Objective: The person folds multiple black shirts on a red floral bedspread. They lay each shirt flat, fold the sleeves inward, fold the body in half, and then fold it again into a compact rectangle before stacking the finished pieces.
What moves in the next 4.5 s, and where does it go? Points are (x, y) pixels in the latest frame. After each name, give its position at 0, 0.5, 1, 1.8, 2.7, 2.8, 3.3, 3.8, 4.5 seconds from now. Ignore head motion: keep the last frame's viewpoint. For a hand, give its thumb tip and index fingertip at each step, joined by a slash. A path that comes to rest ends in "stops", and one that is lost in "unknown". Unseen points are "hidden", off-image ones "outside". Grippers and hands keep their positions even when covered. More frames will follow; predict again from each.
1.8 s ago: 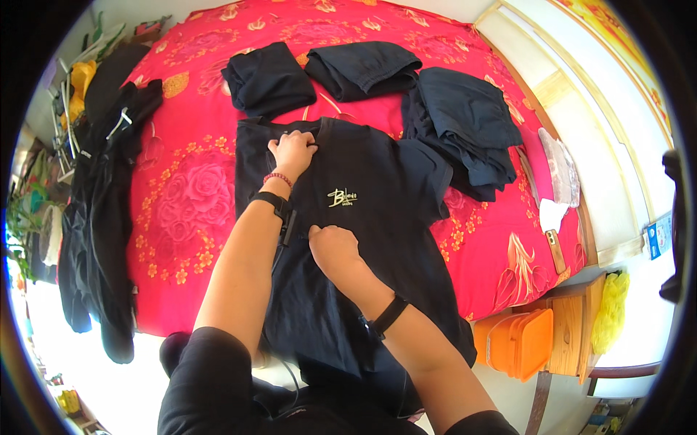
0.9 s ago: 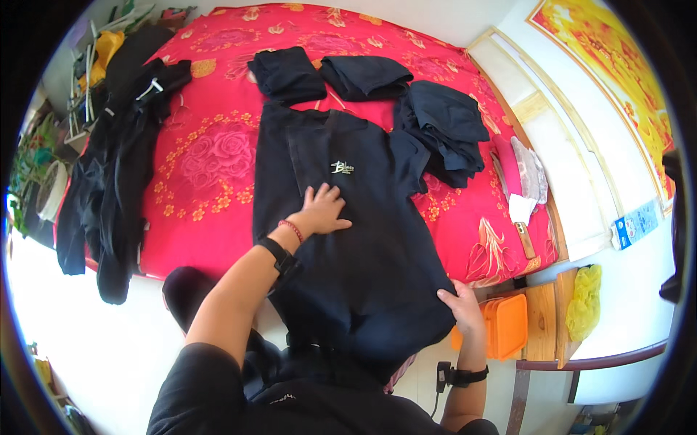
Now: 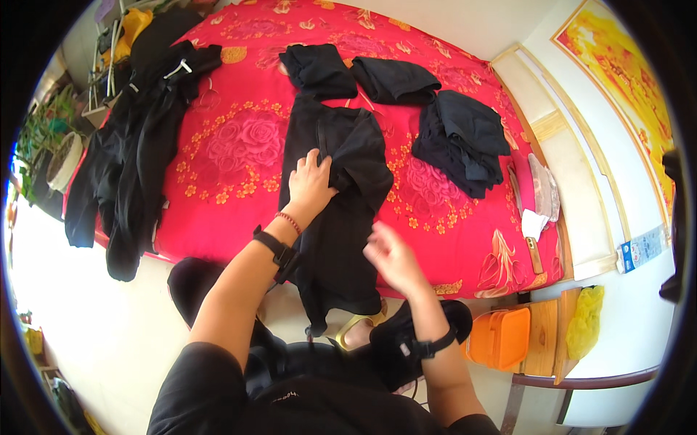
black T-shirt with gold logo: (340, 207) (334, 190) (330, 189) (331, 186) (332, 194) (333, 195) (335, 196) (331, 188) (326, 205)
left hand: (330, 185)/(327, 157) (336, 203)/(320, 150) (305, 168)/(293, 159) (300, 177)/(303, 159) (313, 183)/(312, 171) (312, 182)/(310, 175) (305, 178)/(301, 174) (311, 128)/(312, 135) (321, 189)/(296, 174)
right hand: (366, 250)/(375, 226) (376, 126)/(371, 123) (332, 114)/(331, 119) (358, 107)/(353, 100) (344, 151)/(337, 149) (341, 152)/(337, 155) (346, 158)/(350, 154) (315, 149)/(326, 139) (327, 212)/(330, 193)

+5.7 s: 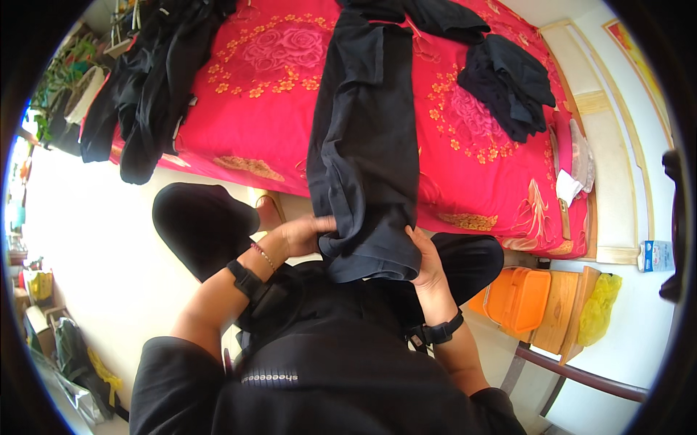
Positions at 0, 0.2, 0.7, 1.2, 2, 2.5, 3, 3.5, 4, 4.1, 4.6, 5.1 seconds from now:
black T-shirt with gold logo: (367, 147) (364, 156) (354, 135) (345, 144) (348, 151) (345, 145) (342, 153) (349, 145) (357, 122) (358, 116) (370, 90) (365, 116)
left hand: (337, 217)/(342, 207) (312, 215)/(326, 209) (290, 257)/(294, 237) (280, 252)/(293, 229) (290, 273)/(309, 261) (285, 281)/(301, 271) (298, 281)/(305, 266) (304, 277)/(309, 279) (254, 246)/(292, 200) (269, 172)/(316, 137) (320, 105)/(297, 86) (302, 166)/(289, 176)
right hand: (407, 228)/(390, 217) (414, 245)/(413, 213) (342, 287)/(364, 235) (394, 241)/(384, 208) (375, 230)/(385, 217) (326, 173)/(309, 153) (303, 219)/(293, 207) (302, 225)/(289, 214) (340, 135)/(324, 129) (372, 129)/(344, 139) (399, 134)/(391, 132) (408, 165)/(400, 168)

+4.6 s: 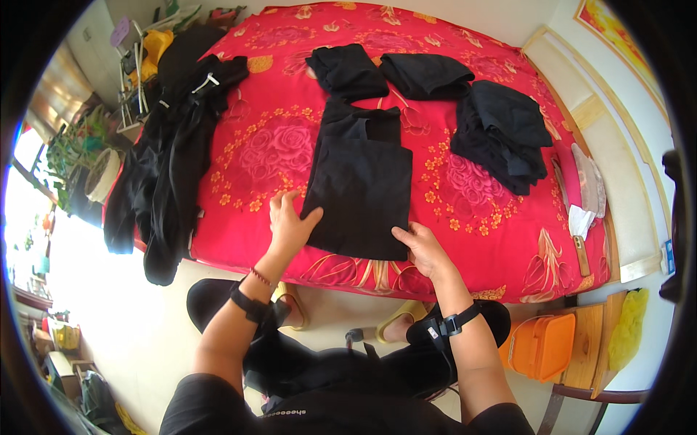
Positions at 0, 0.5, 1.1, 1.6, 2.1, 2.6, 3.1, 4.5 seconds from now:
black T-shirt with gold logo: (362, 187) (359, 219) (358, 218) (359, 216) (357, 214) (354, 200) (362, 196) (360, 200)
left hand: (316, 210)/(293, 192) (307, 274)/(297, 282) (341, 303)/(364, 277) (342, 301)/(356, 282) (337, 200)/(340, 171) (306, 139)/(333, 150) (328, 147)/(329, 137) (315, 242)/(315, 239)
right hand: (395, 228)/(389, 224) (405, 262)/(399, 263) (332, 204)/(322, 190) (371, 182)/(371, 165) (386, 214)/(395, 195) (384, 145)/(382, 135) (396, 143)/(403, 135) (401, 258)/(395, 244)

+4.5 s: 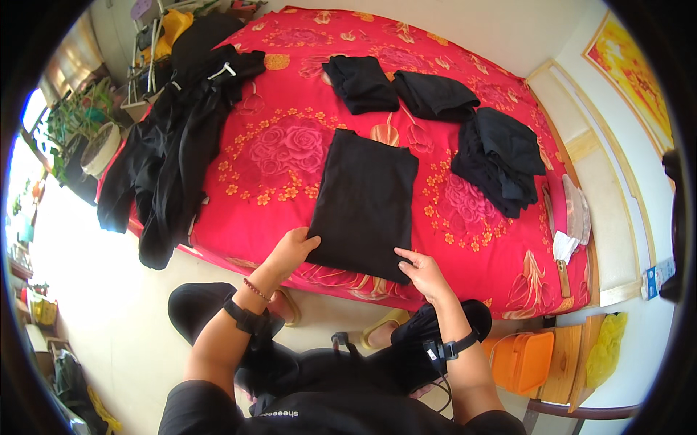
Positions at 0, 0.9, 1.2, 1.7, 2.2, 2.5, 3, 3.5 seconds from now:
left hand: (318, 242)/(317, 239) (350, 280)/(361, 245) (351, 268)/(355, 249) (364, 259)/(352, 248) (345, 157)/(340, 175) (333, 193)/(327, 196) (373, 230)/(376, 213) (363, 190)/(354, 167)
right hand: (398, 265)/(393, 251) (343, 216)/(333, 196) (361, 201)/(355, 195) (430, 250)/(400, 237) (404, 217)/(401, 214) (404, 218)/(402, 217) (370, 214)/(368, 192) (382, 200)/(417, 185)

